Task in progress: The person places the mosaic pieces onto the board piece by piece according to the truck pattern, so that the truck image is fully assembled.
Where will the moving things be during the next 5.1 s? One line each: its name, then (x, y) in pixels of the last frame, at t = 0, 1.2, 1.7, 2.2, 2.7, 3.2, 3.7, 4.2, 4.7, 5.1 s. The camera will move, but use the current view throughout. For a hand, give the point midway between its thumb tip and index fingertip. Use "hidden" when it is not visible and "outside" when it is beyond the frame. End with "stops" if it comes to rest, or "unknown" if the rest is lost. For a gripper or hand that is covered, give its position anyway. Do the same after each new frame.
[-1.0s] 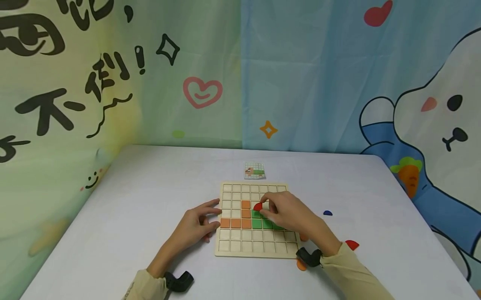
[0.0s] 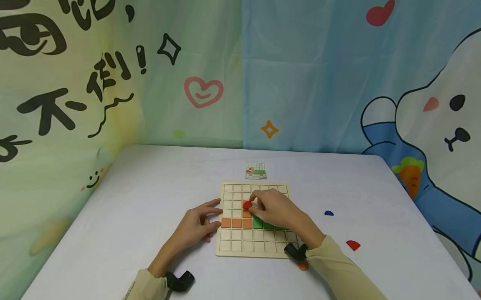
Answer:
red quarter-circle piece: (247, 205) (239, 205) stops
right hand: (255, 205) (247, 204) (246, 204) (244, 204) (249, 204) (268, 211) (292, 221) (319, 232) (344, 243) (354, 246)

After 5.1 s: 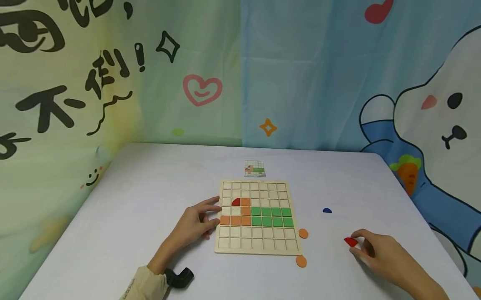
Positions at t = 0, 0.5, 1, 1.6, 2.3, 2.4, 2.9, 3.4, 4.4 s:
red quarter-circle piece: (351, 242) (350, 242) (350, 241) (349, 241) (348, 241) (348, 241) (343, 238) (324, 228) (283, 212)
right hand: (352, 242) (355, 244) (355, 244) (354, 242) (355, 242) (355, 242) (348, 238) (330, 231) (291, 214)

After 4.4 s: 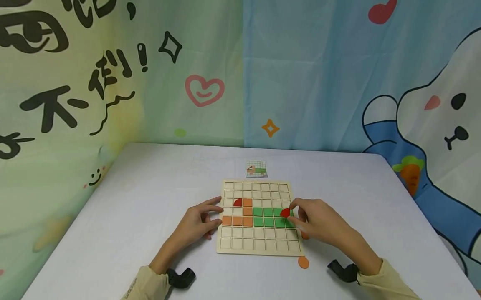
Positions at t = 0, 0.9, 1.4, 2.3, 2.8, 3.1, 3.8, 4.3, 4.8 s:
red quarter-circle piece: (286, 212) (255, 211) (239, 210) (230, 211) stops
right hand: (293, 214) (264, 212) (249, 210) (240, 211) (239, 211) (240, 210) (280, 206) (314, 209) (330, 212)

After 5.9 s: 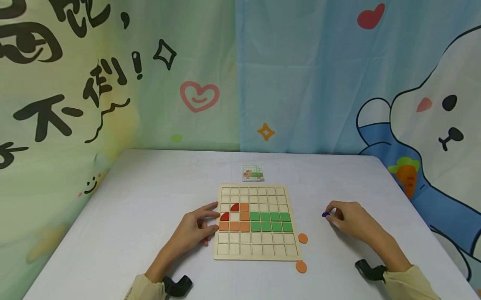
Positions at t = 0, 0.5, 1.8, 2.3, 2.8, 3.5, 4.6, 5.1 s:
small blue semicircle piece: (325, 214) (323, 214) (286, 214) (272, 214) (259, 214) (241, 216) (233, 219) (234, 219)
right hand: (330, 215) (327, 215) (290, 215) (277, 214) (264, 215) (247, 216) stops

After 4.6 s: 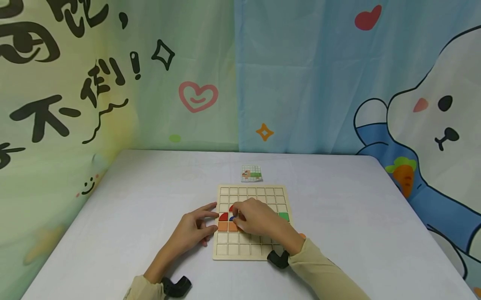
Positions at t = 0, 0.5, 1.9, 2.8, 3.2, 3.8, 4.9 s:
orange round piece: (303, 236) (303, 236) (303, 236) (302, 238) (302, 238) (302, 239) (291, 238)
right hand: (239, 217) (242, 217) (300, 229) (306, 238) (305, 237) (305, 237) (294, 236)

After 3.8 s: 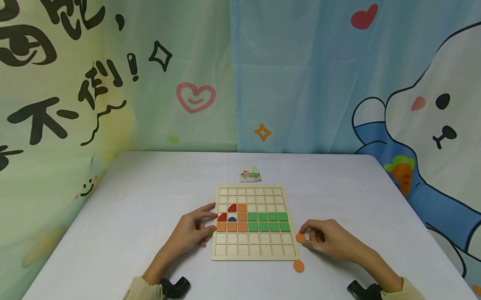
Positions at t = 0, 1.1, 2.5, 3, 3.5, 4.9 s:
orange round piece: (301, 238) (289, 237) (276, 238) stops
right hand: (304, 237) (292, 236) (280, 238) (283, 238) (301, 250) (306, 264)

